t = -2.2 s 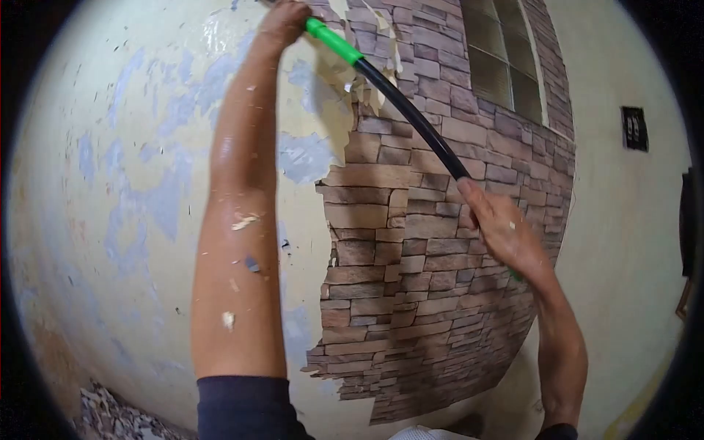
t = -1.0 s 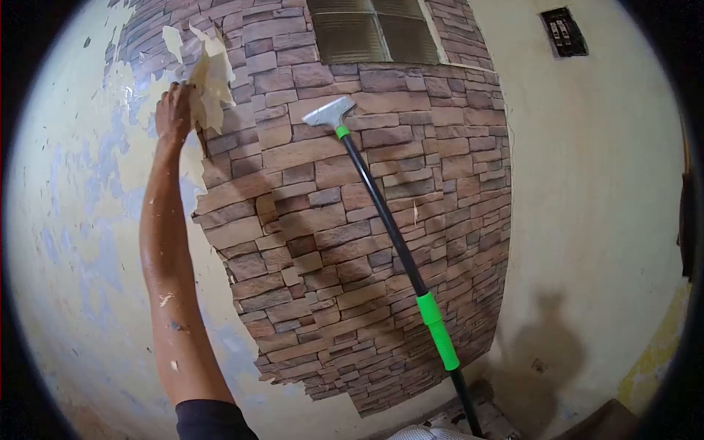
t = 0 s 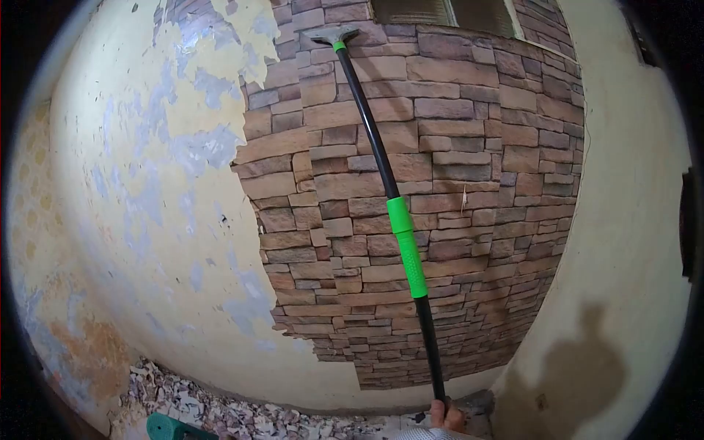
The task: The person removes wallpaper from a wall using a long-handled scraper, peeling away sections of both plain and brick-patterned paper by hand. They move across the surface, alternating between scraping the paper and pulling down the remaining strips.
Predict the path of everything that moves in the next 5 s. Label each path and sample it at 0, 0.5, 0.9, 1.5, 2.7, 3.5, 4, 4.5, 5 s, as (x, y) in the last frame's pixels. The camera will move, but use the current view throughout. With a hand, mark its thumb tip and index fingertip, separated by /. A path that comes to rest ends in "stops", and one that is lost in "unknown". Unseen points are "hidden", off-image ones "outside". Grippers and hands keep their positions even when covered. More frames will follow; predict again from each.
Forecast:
long-handled scraper with green grip: (407, 246) (400, 231) (399, 158) (395, 82) (395, 25) (403, 89) (357, 73) (329, 103) (377, 177)
left hand: (244, 422)/(237, 417) (339, 331)/(328, 300) (438, 244)/(429, 232) (445, 164)/(427, 146) (439, 98)/(420, 79) (420, 155)/(426, 142) (422, 145)/(402, 133) (385, 159)/(376, 153) (416, 224)/(408, 216)
right hand: (440, 403)/(438, 406) (432, 390)/(431, 400) (438, 361)/(435, 373) (458, 299)/(454, 310) (457, 281)/(474, 234) (451, 330)/(467, 293) (454, 338)/(468, 295) (434, 360)/(445, 322) (443, 401)/(457, 372)

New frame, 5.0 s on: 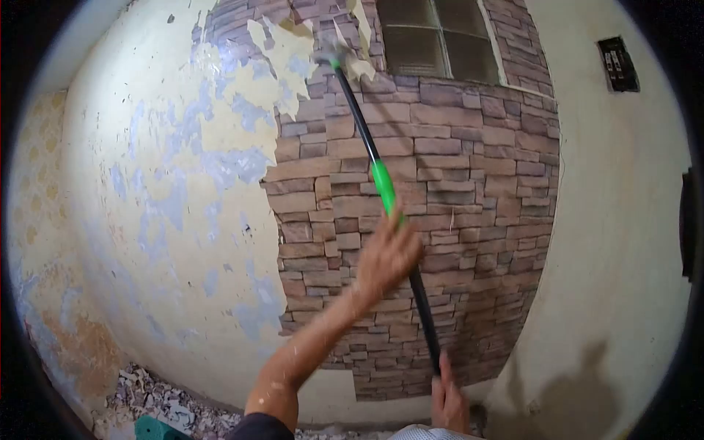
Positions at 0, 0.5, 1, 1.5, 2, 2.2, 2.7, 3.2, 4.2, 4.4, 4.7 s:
long-handled scraper with green grip: (388, 196) (360, 47) (364, 113) (348, 149) (255, 91) (243, 88) (276, 143) (327, 209) (385, 231) (341, 121) (341, 43)
left hand: (414, 230)/(409, 223) (402, 75)/(391, 70) (402, 157)/(397, 151) (387, 191)/(380, 188) (305, 105)/(295, 105) (292, 103)/(282, 98) (327, 163)/(316, 167) (358, 235)/(350, 237) (411, 265)/(397, 265) (391, 155)/(380, 154) (346, 30)/(346, 30)
right hand: (440, 372)/(449, 344) (454, 204)/(457, 164) (445, 308)/(454, 271) (428, 346)/(432, 313) (354, 229)/(350, 193) (338, 229)/(335, 192) (387, 325)/(384, 286) (409, 388)/(410, 360) (428, 404)/(435, 385) (437, 320)/(443, 284) (412, 123)/(417, 101)

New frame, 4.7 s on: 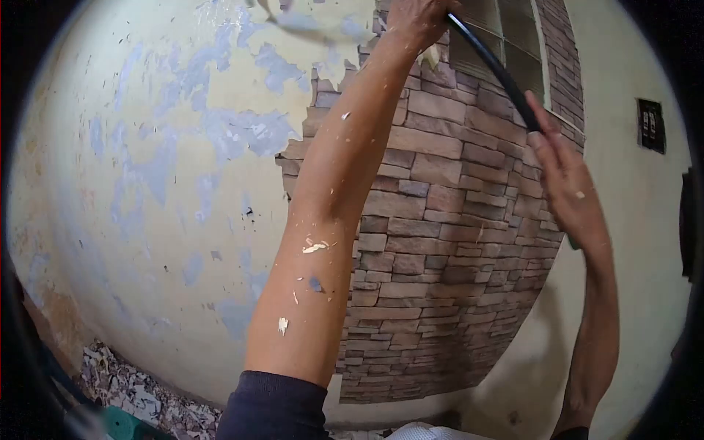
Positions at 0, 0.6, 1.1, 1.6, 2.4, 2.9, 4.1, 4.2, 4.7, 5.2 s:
long-handled scraper with green grip: (453, 19) (481, 113) (489, 56) outside (415, 146) hidden (355, 145) (398, 228) (505, 54) (504, 152)
left hand: (445, 7)/(443, 7) (506, 168)/(506, 167) (500, 105)/(499, 99) (457, 5)/(456, 3) (461, 205)/(447, 201) unknown
right hand: (538, 144)/(531, 117) (522, 338)/(535, 304) (559, 276)/(565, 235) (548, 128)/(539, 92) (478, 388)/(493, 360) unknown

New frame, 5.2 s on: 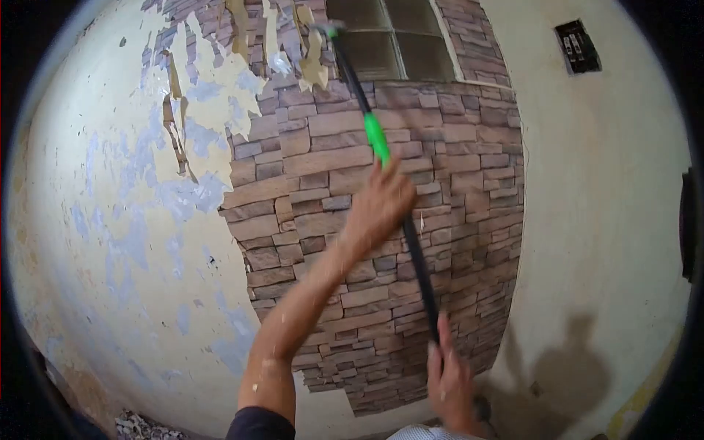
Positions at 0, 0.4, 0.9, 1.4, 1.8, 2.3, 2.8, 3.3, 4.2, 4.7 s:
long-handled scraper with green grip: (380, 145) (382, 134) (355, 29) (375, 78) (395, 259) (407, 253) (383, 135) (378, 127) (337, 179) (381, 195)
left hand: (419, 197)/(406, 190) (409, 175)/(405, 171) (391, 56)/(388, 51) (405, 116)/(400, 106) (433, 302)/(416, 300) (438, 289)/(424, 292) (417, 176)/(405, 175) (411, 161)/(402, 158) (380, 219)/(372, 209) (420, 242)/(414, 236)
right hand: (435, 347)/(450, 312) (441, 338)/(456, 302) (436, 168)/(442, 130) (458, 277)/(465, 234) (416, 433)/(414, 422) (445, 403)/(452, 383) (441, 307)/(449, 277) (445, 305)/(453, 271) (434, 324)/(437, 295) (462, 360)/(467, 332)

